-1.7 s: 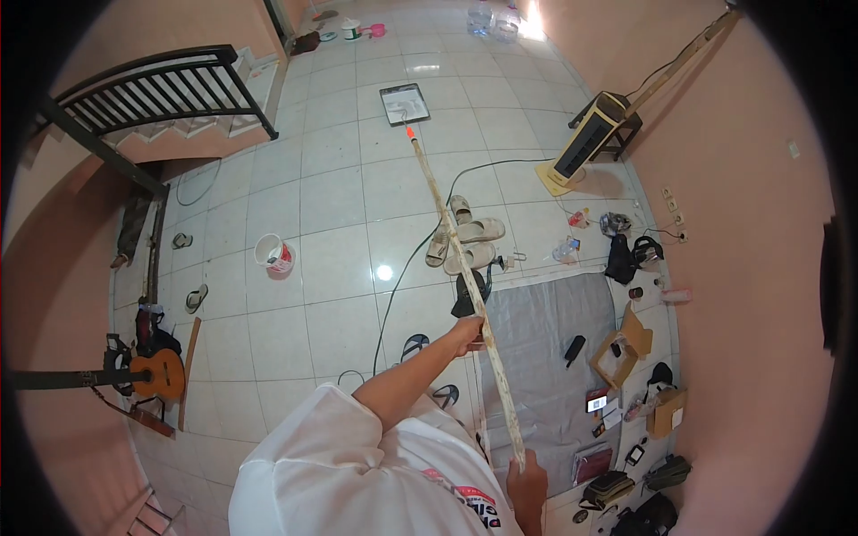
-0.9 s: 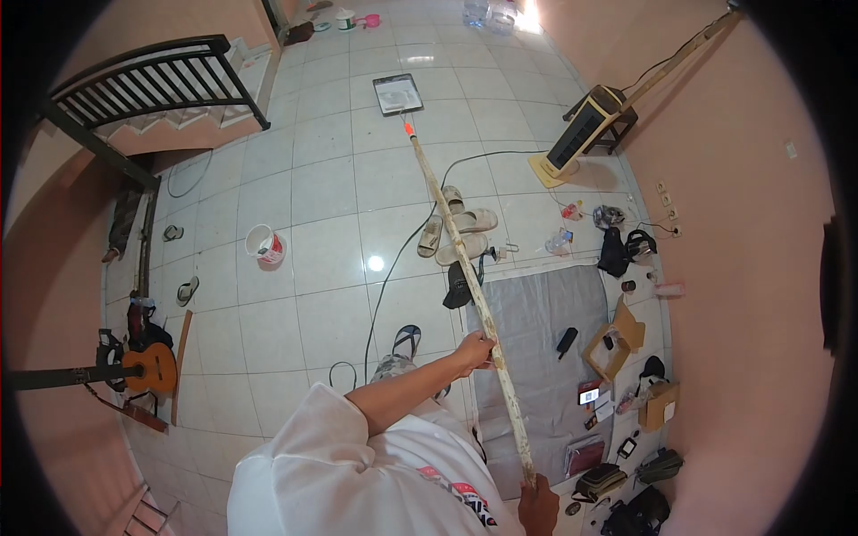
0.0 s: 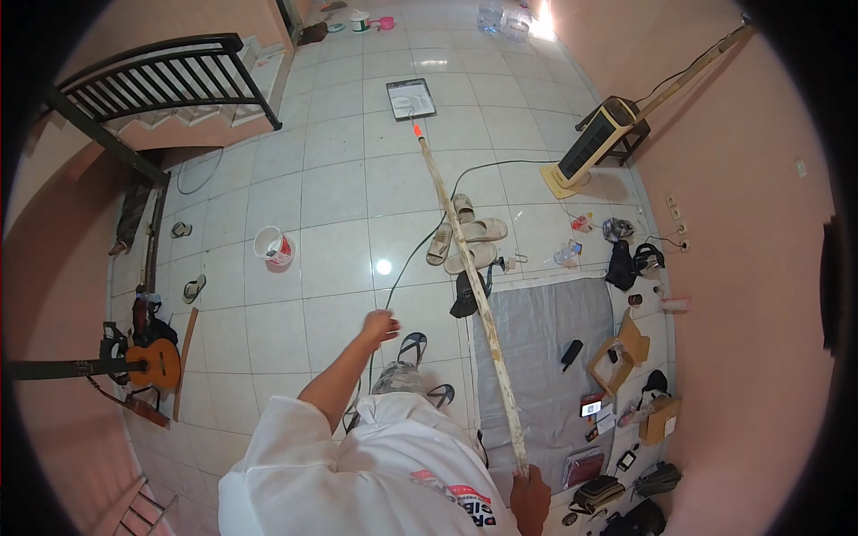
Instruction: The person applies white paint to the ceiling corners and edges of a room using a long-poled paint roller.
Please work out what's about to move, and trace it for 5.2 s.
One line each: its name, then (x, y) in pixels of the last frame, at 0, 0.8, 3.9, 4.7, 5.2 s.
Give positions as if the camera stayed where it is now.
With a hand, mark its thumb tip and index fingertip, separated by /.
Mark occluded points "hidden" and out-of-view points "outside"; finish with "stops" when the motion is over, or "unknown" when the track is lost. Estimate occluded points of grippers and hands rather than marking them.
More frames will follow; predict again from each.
long-poled paint roller: (471, 268) (460, 237) hidden hidden hidden
left hand: (393, 311)/(395, 314) (487, 299)/(489, 306) unknown
right hand: (518, 472)/(526, 469) (508, 418)/(516, 416) unknown

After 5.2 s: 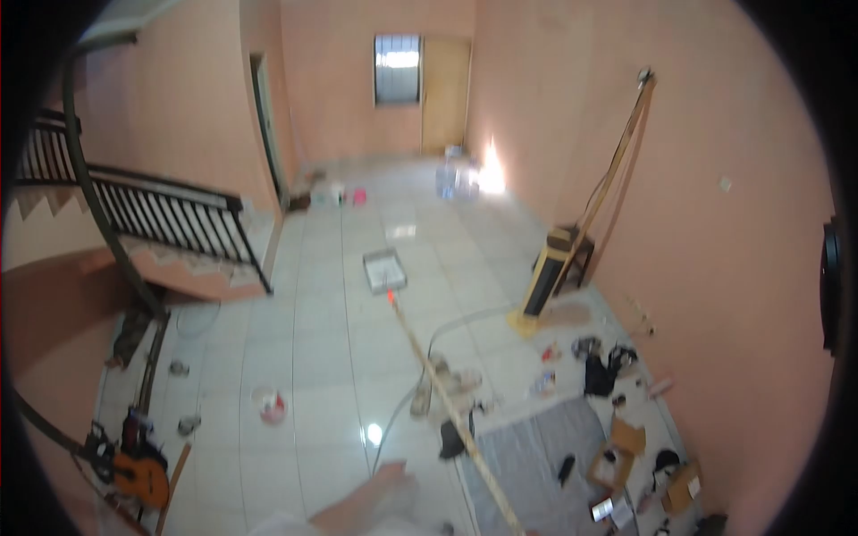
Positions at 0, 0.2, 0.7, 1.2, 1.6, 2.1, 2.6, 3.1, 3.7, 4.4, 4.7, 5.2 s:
long-poled paint roller: hidden (444, 399) (442, 393) (437, 384) (435, 375) (451, 397) (453, 401) (455, 404) (444, 396) (440, 385) (436, 382) (451, 405)

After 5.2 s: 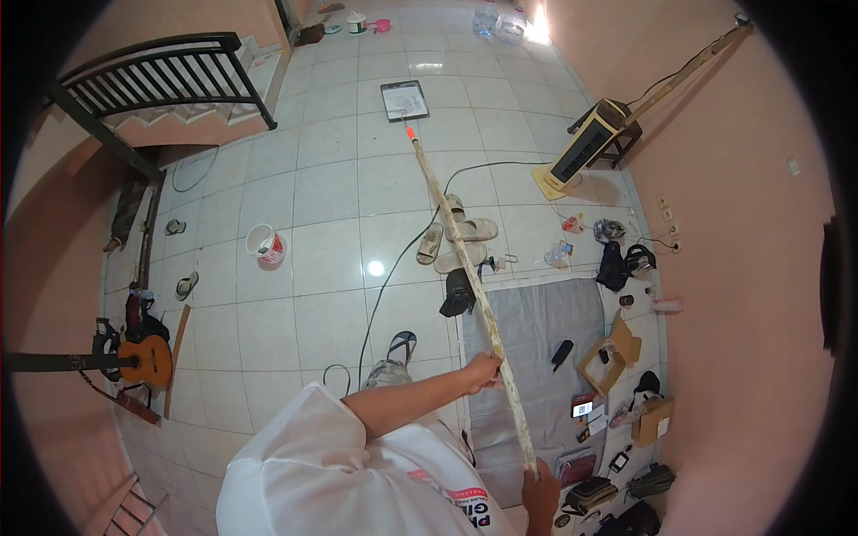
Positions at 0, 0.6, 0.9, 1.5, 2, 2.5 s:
long-poled paint roller: (469, 268) (468, 268) (470, 272) (471, 272) (464, 259) (466, 247)
left hand: (504, 356)/(508, 360) (504, 354)/(507, 358) (510, 369)/(513, 372) (503, 350)/(506, 357) (490, 328)/(495, 332) (510, 358)/(510, 363)
right hand: (528, 466)/(535, 458) (530, 465)/(536, 457) (534, 479)/(542, 471) (528, 462)/(533, 454) (516, 435)/(522, 429) (531, 462)/(539, 456)

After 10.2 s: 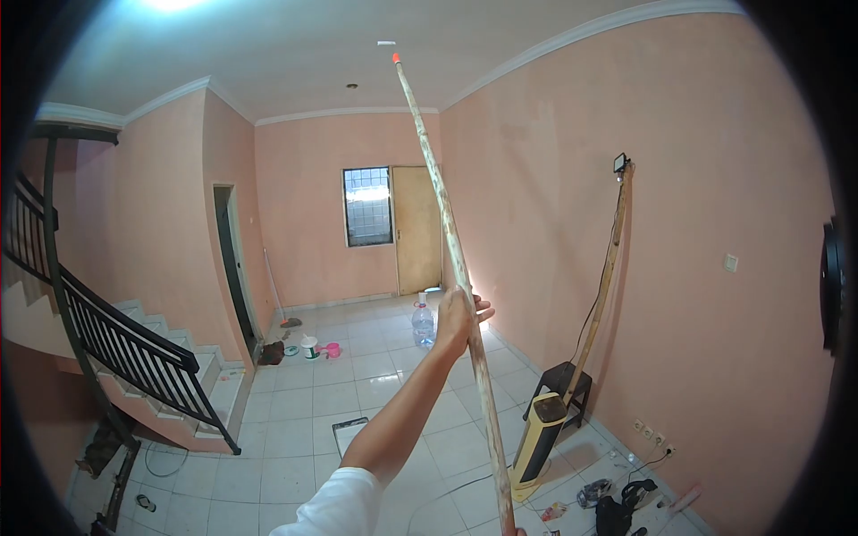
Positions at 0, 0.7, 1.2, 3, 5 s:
long-poled paint roller: (460, 268) (453, 256) (451, 253) hidden hidden
left hand: (459, 287)/(473, 294) (448, 224)/(454, 227) (447, 223)/(450, 224) unknown
right hand: outside (480, 423)/(489, 420) (473, 417)/(482, 411) unknown

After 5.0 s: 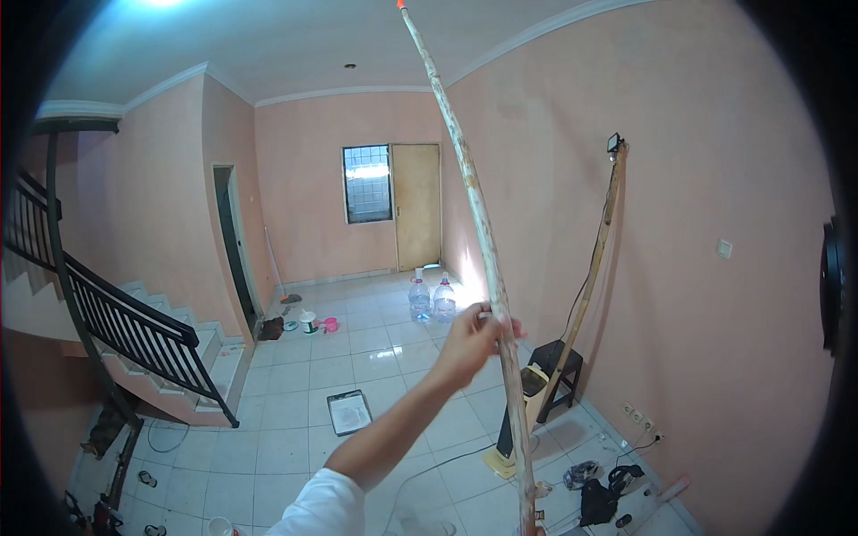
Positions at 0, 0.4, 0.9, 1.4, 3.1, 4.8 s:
long-poled paint roller: hidden (431, 230) (418, 225) hidden hidden (394, 242)

